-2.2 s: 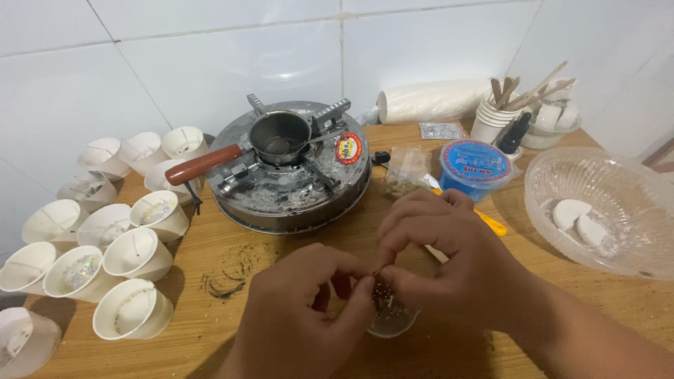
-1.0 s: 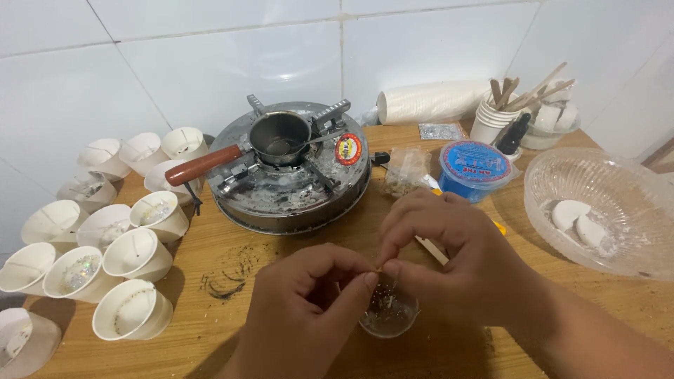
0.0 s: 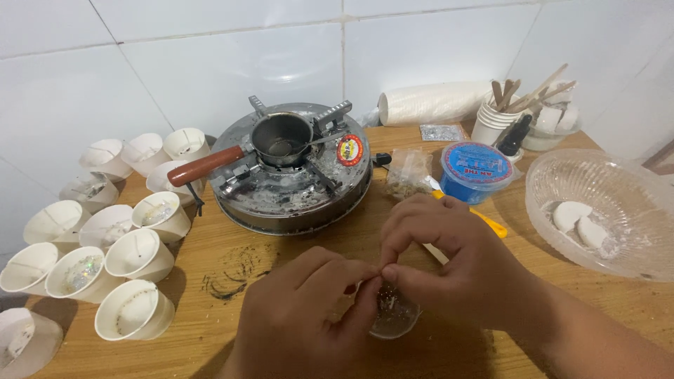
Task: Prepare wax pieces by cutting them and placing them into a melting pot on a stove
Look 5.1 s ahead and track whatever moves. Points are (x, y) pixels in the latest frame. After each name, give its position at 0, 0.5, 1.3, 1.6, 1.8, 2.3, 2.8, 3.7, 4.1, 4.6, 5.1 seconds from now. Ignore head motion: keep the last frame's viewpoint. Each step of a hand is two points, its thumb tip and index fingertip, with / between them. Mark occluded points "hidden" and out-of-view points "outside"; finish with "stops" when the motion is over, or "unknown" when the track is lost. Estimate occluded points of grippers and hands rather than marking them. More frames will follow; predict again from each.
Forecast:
left hand: (374, 273)/(369, 275) (367, 277)/(366, 280) (378, 292)/(376, 285) (370, 284)/(381, 272) (375, 281)/(382, 269) (372, 280)/(377, 280) (369, 273)/(370, 271) (373, 273)/(379, 274) (377, 277)/(381, 273) (370, 273)/(380, 261) (371, 273)/(362, 279)
right hand: (383, 270)/(392, 271) (386, 262)/(395, 265) (392, 259)/(401, 260) (398, 259)/(401, 262) (397, 265)/(402, 267) (383, 269)/(396, 270) (393, 257)/(400, 262) (385, 268)/(391, 272) (392, 268)/(397, 271) (388, 271)/(393, 273) (385, 276)/(395, 280)

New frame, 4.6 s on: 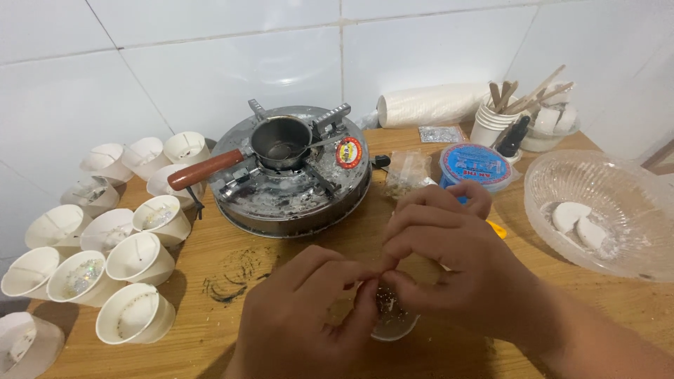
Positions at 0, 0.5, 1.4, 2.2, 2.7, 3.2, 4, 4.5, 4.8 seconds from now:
left hand: (369, 276)/(379, 263) (370, 275)/(361, 282) (368, 277)/(371, 282) (371, 278)/(372, 279) (372, 278)/(375, 276) (373, 276)/(371, 280) (372, 282)/(377, 287) (371, 287)/(380, 293) (372, 288)/(370, 291)
right hand: (387, 273)/(392, 275) (384, 278)/(394, 282) (386, 281)/(391, 283) (390, 275)/(392, 278) (386, 276)/(391, 281) (385, 277)/(395, 277) (402, 259)/(402, 260) (399, 267)/(402, 265) (397, 268)/(404, 267)

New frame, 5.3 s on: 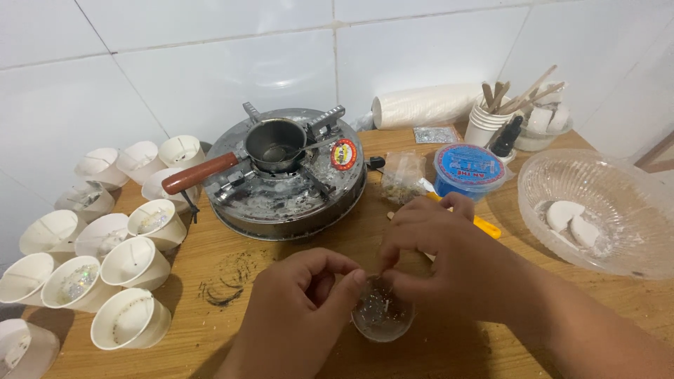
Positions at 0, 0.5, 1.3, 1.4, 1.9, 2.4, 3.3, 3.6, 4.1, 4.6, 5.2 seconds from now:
left hand: (359, 276)/(361, 285) (360, 276)/(362, 283) (363, 277)/(360, 287) (361, 276)/(363, 285) (361, 276)/(361, 284) (380, 339)/(370, 261) (391, 364)/(382, 278) (393, 365)/(380, 273) (394, 358)/(382, 280) (397, 356)/(380, 281) (394, 360)/(383, 276)
right hand: (386, 281)/(391, 278) (393, 276)/(383, 289) (407, 275)/(392, 293) (391, 288)/(385, 291) (393, 282)/(380, 286) (404, 255)/(391, 268) (391, 261)/(399, 258) (406, 226)/(391, 249) (417, 194)/(404, 215) (421, 191)/(410, 205) (423, 188)/(413, 204)

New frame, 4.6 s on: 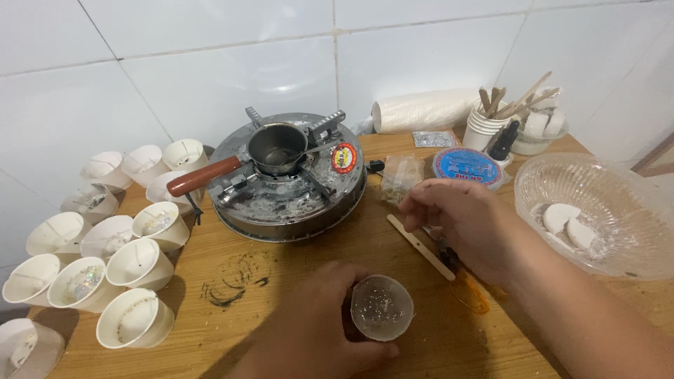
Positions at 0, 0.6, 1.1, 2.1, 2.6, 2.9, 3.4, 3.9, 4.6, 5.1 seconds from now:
left hand: (395, 354)/(379, 281) (392, 358)/(382, 276) (397, 352)/(377, 281) (400, 354)/(379, 273) (399, 353)/(380, 273) (399, 353)/(382, 275) (400, 354)/(378, 272) (401, 354)/(381, 277) (398, 349)/(384, 277) (408, 350)/(383, 273)
right hand: (419, 193)/(408, 206) (421, 190)/(411, 205) (421, 187)/(411, 205) (417, 192)/(402, 218) (414, 193)/(401, 217) (414, 195)/(402, 218) (413, 194)/(401, 217) (413, 194)/(400, 218) (404, 200)/(396, 221) (400, 203)/(395, 221)

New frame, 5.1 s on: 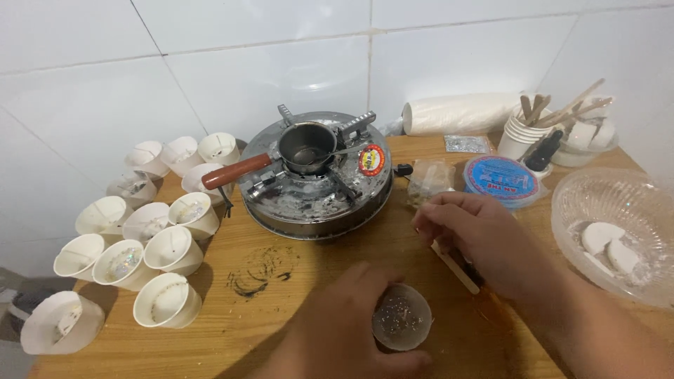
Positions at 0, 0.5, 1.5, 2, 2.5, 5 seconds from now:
translucent plastic candle cup with wax and flecks: (401, 317) (402, 317) (399, 316) (381, 320) (340, 329) (106, 179)
left hand: (425, 360)/(404, 280) (428, 358)/(403, 289) (414, 367)/(400, 287) (401, 357)/(392, 309) (353, 375)/(344, 303) (126, 199)/(107, 182)
right hand: (426, 210)/(420, 228) (425, 211)/(421, 226) (424, 211)/(420, 227) (424, 212)/(423, 230) (426, 216)/(419, 228) (467, 223)/(470, 229)

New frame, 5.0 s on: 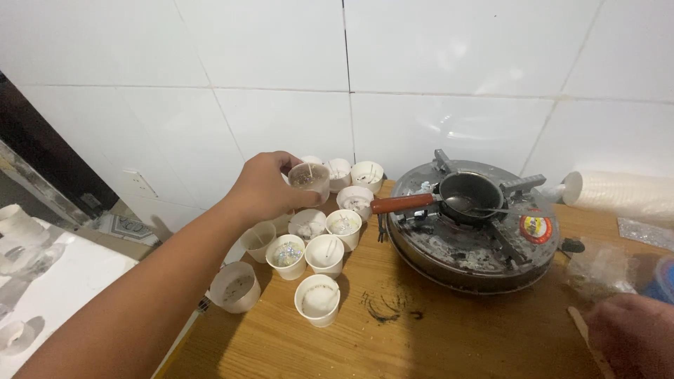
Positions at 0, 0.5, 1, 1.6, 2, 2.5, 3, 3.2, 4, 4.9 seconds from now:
translucent plastic candle cup with wax and flecks: (309, 181) (318, 177) (321, 177) (318, 178) (324, 181) (314, 176) (315, 181) (318, 184) (325, 185) hidden
left hand: (319, 200)/(306, 183) (325, 194)/(312, 177) (330, 193)/(315, 174) (326, 192)/(309, 173) (332, 197)/(314, 173) (322, 191)/(304, 171) (323, 191)/(306, 184) (323, 203)/(304, 192) (332, 208)/(313, 194) (329, 208)/(312, 200)
right hand: (611, 319)/(613, 327) (603, 327)/(581, 327) (537, 302)/(525, 311) (437, 313)/(430, 322) (416, 331)/(415, 341) (398, 348)/(408, 360) (400, 349)/(407, 360) (400, 352)/(408, 363) stops

